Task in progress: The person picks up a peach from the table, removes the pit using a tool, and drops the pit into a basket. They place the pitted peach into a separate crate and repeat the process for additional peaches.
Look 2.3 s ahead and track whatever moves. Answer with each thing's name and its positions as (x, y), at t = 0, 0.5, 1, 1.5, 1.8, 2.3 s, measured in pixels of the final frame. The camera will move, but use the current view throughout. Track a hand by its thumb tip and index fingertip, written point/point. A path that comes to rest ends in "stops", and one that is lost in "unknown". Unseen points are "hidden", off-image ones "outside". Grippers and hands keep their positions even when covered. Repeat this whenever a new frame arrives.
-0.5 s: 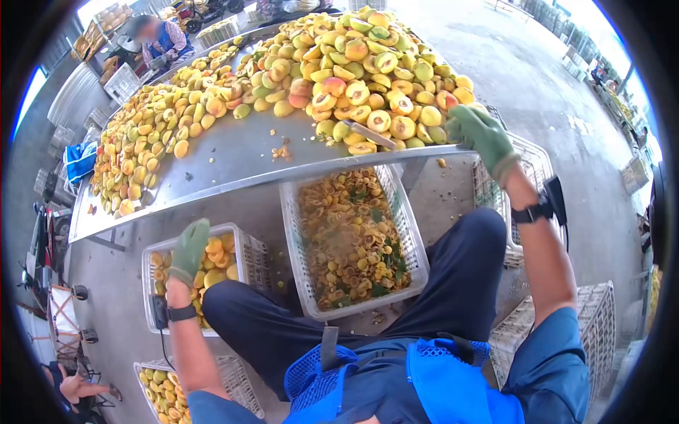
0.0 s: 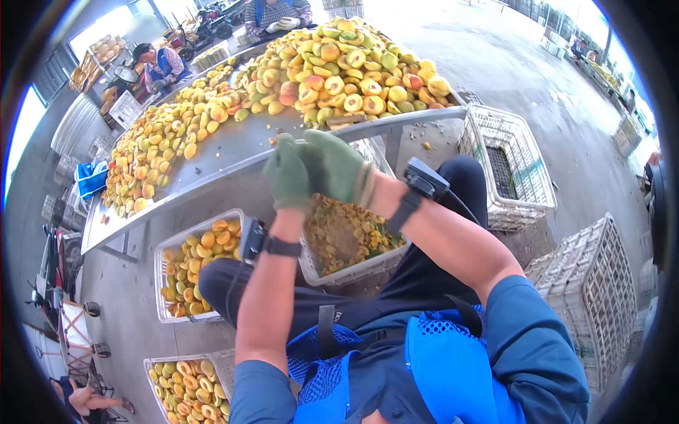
green work glove: (335, 166) (332, 169) (298, 189) (220, 190) (288, 208) (286, 247)
left hand: (287, 137)/(302, 142) (272, 127)/(291, 141) (248, 146)/(260, 162) (190, 157)/(203, 169) (251, 167)/(256, 184) (266, 211)/(262, 225)
right hand: (308, 132)/(289, 143) (294, 133)/(275, 142) (262, 160)/(246, 165) (485, 252)/(483, 245) (466, 347)/(465, 349) (466, 346)/(465, 350)

